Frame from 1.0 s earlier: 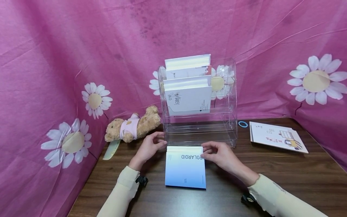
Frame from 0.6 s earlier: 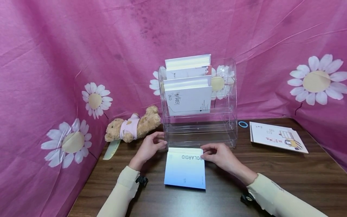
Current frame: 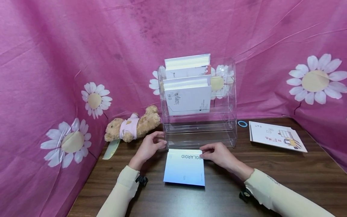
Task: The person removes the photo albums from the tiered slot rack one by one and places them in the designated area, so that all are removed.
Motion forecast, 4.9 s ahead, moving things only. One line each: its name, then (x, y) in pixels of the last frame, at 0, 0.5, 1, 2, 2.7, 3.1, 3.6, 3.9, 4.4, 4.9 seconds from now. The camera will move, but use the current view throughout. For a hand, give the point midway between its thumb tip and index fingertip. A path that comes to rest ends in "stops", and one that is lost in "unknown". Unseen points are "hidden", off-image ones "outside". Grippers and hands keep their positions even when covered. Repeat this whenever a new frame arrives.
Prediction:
right hand: (203, 155) (203, 156) (203, 155) (203, 155) (205, 153) (204, 144) (210, 124) (210, 118) (212, 101) (217, 88)

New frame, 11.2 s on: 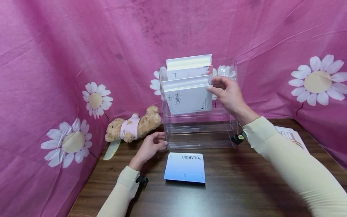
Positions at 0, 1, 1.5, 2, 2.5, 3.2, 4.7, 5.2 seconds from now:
white photo album with black Chinese characters: (189, 99) (195, 95) (198, 100) (201, 105) (206, 110) (215, 120) (239, 158) (244, 170)
right hand: (213, 84) (221, 80) (225, 85) (229, 89) (235, 95) (247, 108) (276, 150) (281, 162)

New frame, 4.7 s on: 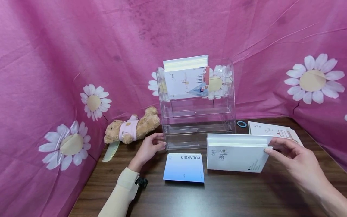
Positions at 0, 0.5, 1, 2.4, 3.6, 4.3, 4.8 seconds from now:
white photo album with black Chinese characters: (236, 157) (242, 168) (240, 172) (239, 174) (234, 175) (234, 173) (233, 171)
right hand: (273, 148) (278, 160) (276, 164) (271, 159) (259, 157) (257, 158) (254, 156)

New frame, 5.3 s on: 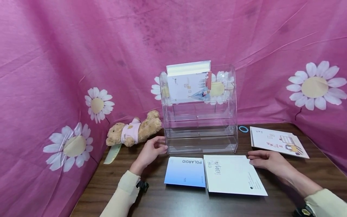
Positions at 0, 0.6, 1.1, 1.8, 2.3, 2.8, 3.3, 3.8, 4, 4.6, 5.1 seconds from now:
right hand: (255, 159) (253, 158) (248, 153) (237, 128) (230, 110) (224, 91) (220, 78) (214, 67) stops

